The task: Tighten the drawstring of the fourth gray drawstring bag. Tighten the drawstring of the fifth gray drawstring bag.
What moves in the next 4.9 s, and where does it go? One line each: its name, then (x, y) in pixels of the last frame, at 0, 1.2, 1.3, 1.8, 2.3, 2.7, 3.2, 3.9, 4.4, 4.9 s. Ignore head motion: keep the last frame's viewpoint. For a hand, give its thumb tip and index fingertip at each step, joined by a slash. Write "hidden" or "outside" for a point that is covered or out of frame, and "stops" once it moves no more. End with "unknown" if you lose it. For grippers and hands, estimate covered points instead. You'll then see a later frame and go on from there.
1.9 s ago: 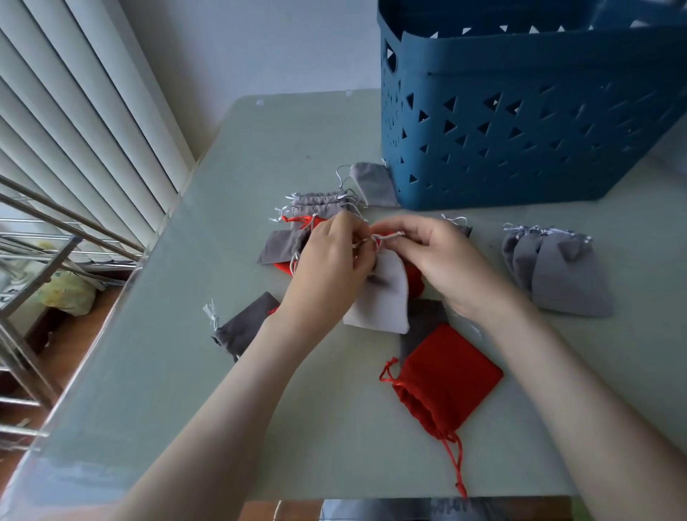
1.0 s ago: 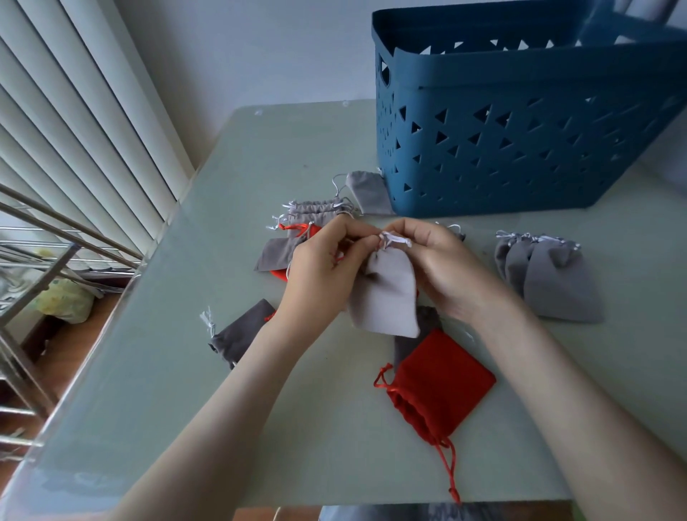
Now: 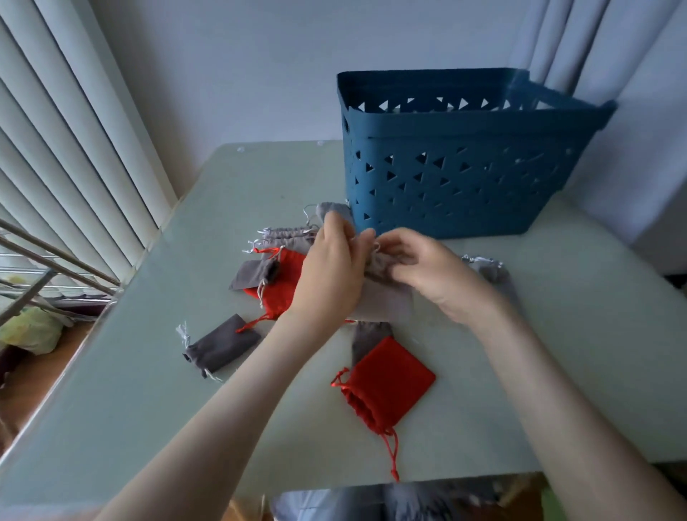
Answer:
light gray drawstring bag: (383, 290) (505, 317) stops
light gray drawstring bag: (286, 246) (286, 246) (286, 246) (286, 246) (289, 246) (293, 234) (338, 195) (327, 277) (318, 279) (315, 289)
left hand: (368, 225)/(351, 234) (479, 286)/(465, 288) (485, 286)/(474, 288) (397, 253)/(384, 247) (281, 254)/(266, 228) (273, 228)/(261, 218) (301, 210)/(311, 215) (300, 228)/(318, 236) (271, 216)/(280, 230) (285, 225)/(290, 237)
right hand: (386, 272)/(369, 248) (487, 287)/(500, 285) (495, 285)/(503, 284) (441, 270)/(427, 234) (299, 239)/(300, 235) (303, 224)/(309, 219) (367, 162)/(369, 159) (347, 251)/(342, 249) (363, 247)/(359, 261) (373, 210)/(374, 231)

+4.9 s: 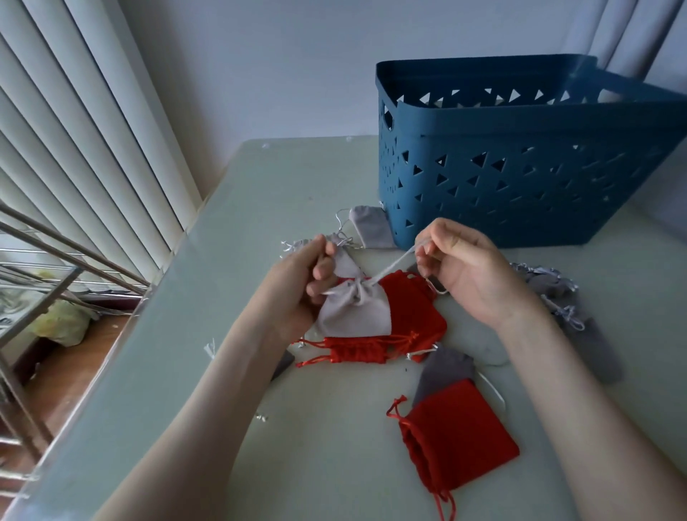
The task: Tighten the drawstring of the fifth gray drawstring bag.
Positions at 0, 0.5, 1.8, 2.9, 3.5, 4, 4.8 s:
light gray drawstring bag: (355, 308) (368, 346) (385, 385) (381, 330) (402, 335) (407, 311) (398, 314)
left hand: (322, 235)/(330, 250) (374, 254)/(373, 292) (390, 326)/(390, 344) (359, 270)/(380, 273) (371, 255)/(368, 263) (379, 259)/(396, 266) (350, 238)/(353, 268)
right hand: (431, 223)/(429, 247) (369, 264)/(363, 267) (363, 281)/(372, 288) (379, 283)/(375, 259) (379, 271)/(356, 270) (418, 236)/(416, 245) (371, 270)/(367, 252)

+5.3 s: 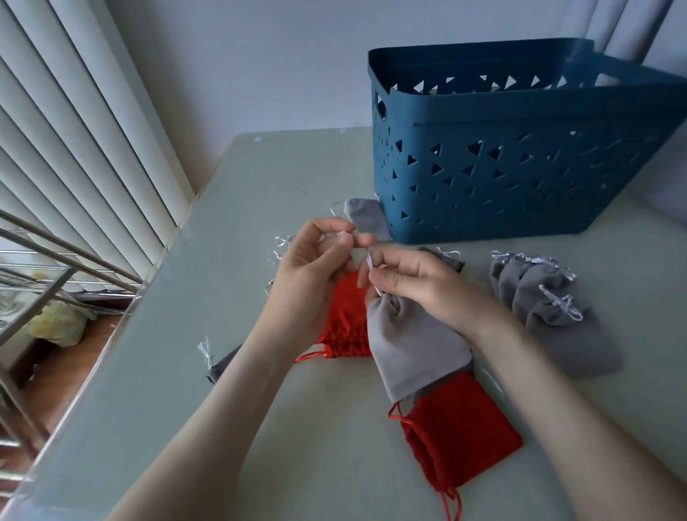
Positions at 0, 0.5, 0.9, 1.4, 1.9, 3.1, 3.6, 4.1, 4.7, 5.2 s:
light gray drawstring bag: (413, 344) (396, 326) (392, 323) (394, 320) (384, 358) (391, 317) (387, 328) (385, 336) (387, 333) (384, 329)
left hand: (357, 238)/(354, 233) (365, 252)/(356, 242) (369, 250)/(369, 259) (388, 268)/(398, 270) (387, 295)/(383, 310) (375, 263)/(391, 272) (372, 274)/(387, 277) (373, 286)/(358, 276) (366, 276)/(384, 271) (361, 261)/(370, 288)
right hand: (363, 275)/(359, 287) (364, 269)/(368, 259) (363, 262)/(371, 262) (372, 247)/(382, 252) (371, 255)/(371, 254) (370, 283)/(367, 274) (374, 276)/(367, 280) (380, 262)/(395, 281) (371, 280)/(372, 260) (369, 272)/(377, 273)

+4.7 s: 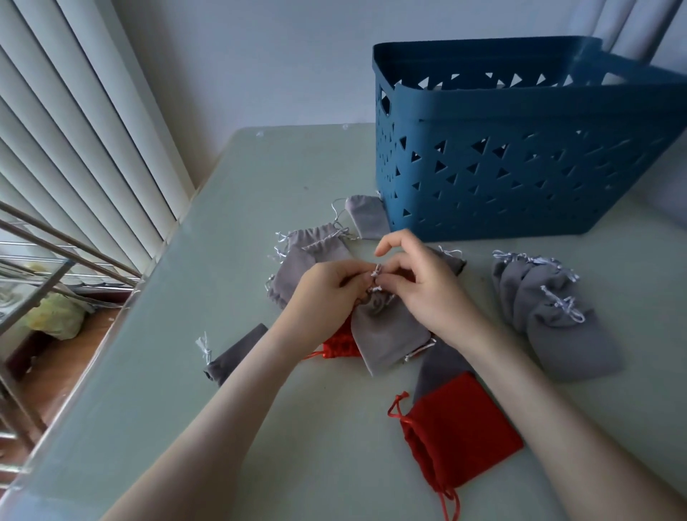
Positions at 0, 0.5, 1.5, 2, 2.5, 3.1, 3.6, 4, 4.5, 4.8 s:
light gray drawstring bag: (388, 331) (385, 326) (388, 329) (381, 327) (384, 320) (375, 320) (378, 315) (385, 313) (377, 314) (384, 311)
left hand: (368, 273)/(385, 269) (363, 258)/(371, 286) (364, 267)/(378, 278) (368, 259)/(384, 268) (379, 267)/(379, 269) (361, 261)/(358, 262) (366, 257)/(364, 260) (372, 256)/(376, 257) (366, 253)/(364, 257) (370, 249)/(364, 259)
right hand: (373, 277)/(374, 257) (371, 269)/(379, 270) (368, 263)/(368, 247) (371, 278)/(371, 285) (382, 264)/(376, 271) (383, 252)/(370, 256) (378, 259)/(371, 255) (377, 256)/(381, 255) (375, 255)/(369, 249) (375, 251)/(372, 255)

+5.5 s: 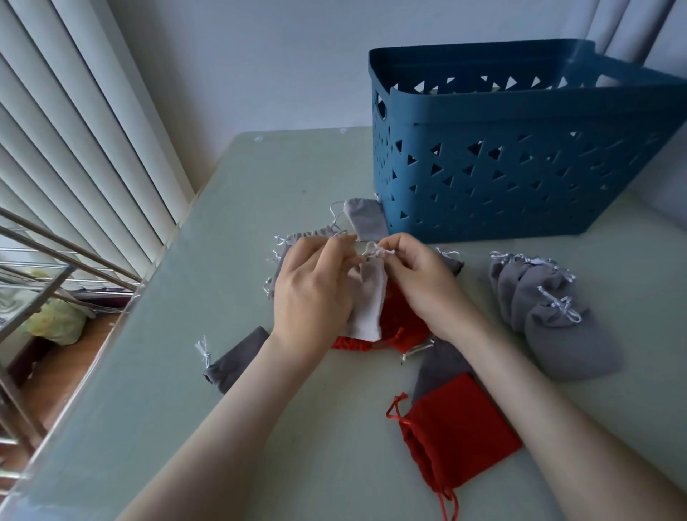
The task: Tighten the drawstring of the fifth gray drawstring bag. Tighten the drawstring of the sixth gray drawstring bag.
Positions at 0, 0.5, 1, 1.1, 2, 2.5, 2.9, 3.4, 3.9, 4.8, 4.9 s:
light gray drawstring bag: (365, 300) (372, 290) (470, 318) (483, 324) (552, 343) (563, 339) stops
light gray drawstring bag: (317, 246) (317, 246) (317, 246) (317, 246) (317, 246) (317, 246) (317, 246) (306, 259) (322, 227) (378, 295) (377, 298)
small dark gray pouch: (287, 274) (287, 274) (287, 274) (287, 274) (287, 274) (287, 274) (289, 278) (294, 310) stops
left hand: (337, 254)/(348, 257) (347, 238)/(338, 247) (464, 406)/(437, 274) (457, 392)/(438, 280) (536, 319)/(504, 292) (350, 248)/(363, 232) (287, 262)/(278, 261) (277, 261)/(268, 281) (280, 198)/(283, 202) (321, 261)/(333, 278) (318, 257)/(330, 276)
right hand: (374, 248)/(368, 256) (371, 240)/(366, 239) (449, 273)/(442, 256) (472, 281)/(463, 260) (557, 313)/(561, 279) (408, 260)/(394, 235) (293, 253)/(298, 237) (326, 255)/(330, 245) (328, 187)/(334, 184) (401, 242)/(396, 223) (398, 246)/(393, 223)

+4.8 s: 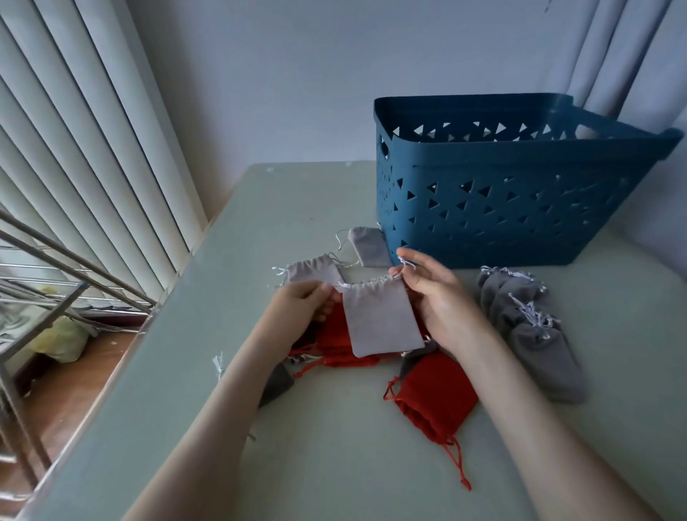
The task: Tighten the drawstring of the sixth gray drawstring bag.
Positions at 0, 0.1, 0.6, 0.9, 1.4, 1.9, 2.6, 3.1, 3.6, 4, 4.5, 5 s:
light gray drawstring bag: (380, 317) (378, 320) (365, 296) (361, 297) (369, 304) (373, 351) (376, 348) (387, 340) (383, 348) (381, 344) (383, 340) (385, 334)
left hand: (328, 284)/(339, 300) (325, 280)/(336, 298) (295, 259)/(286, 277) (321, 264)/(328, 245) (358, 246)/(365, 276) (396, 267)/(401, 310) (355, 270)/(358, 299) (339, 271)/(349, 289) (328, 270)/(335, 293) (326, 275)/(334, 292) (339, 281)/(342, 297) (349, 287)/(356, 279)
right hand: (401, 269)/(396, 251) (399, 272)/(394, 251) (426, 264)/(423, 261) (409, 266)/(403, 261) (348, 252)/(351, 252) (355, 237)/(358, 253) (342, 299)/(344, 272) (357, 298)/(346, 289) (349, 308)/(350, 303) (348, 306)/(348, 316) (362, 295)/(362, 299) (363, 288)/(354, 287)

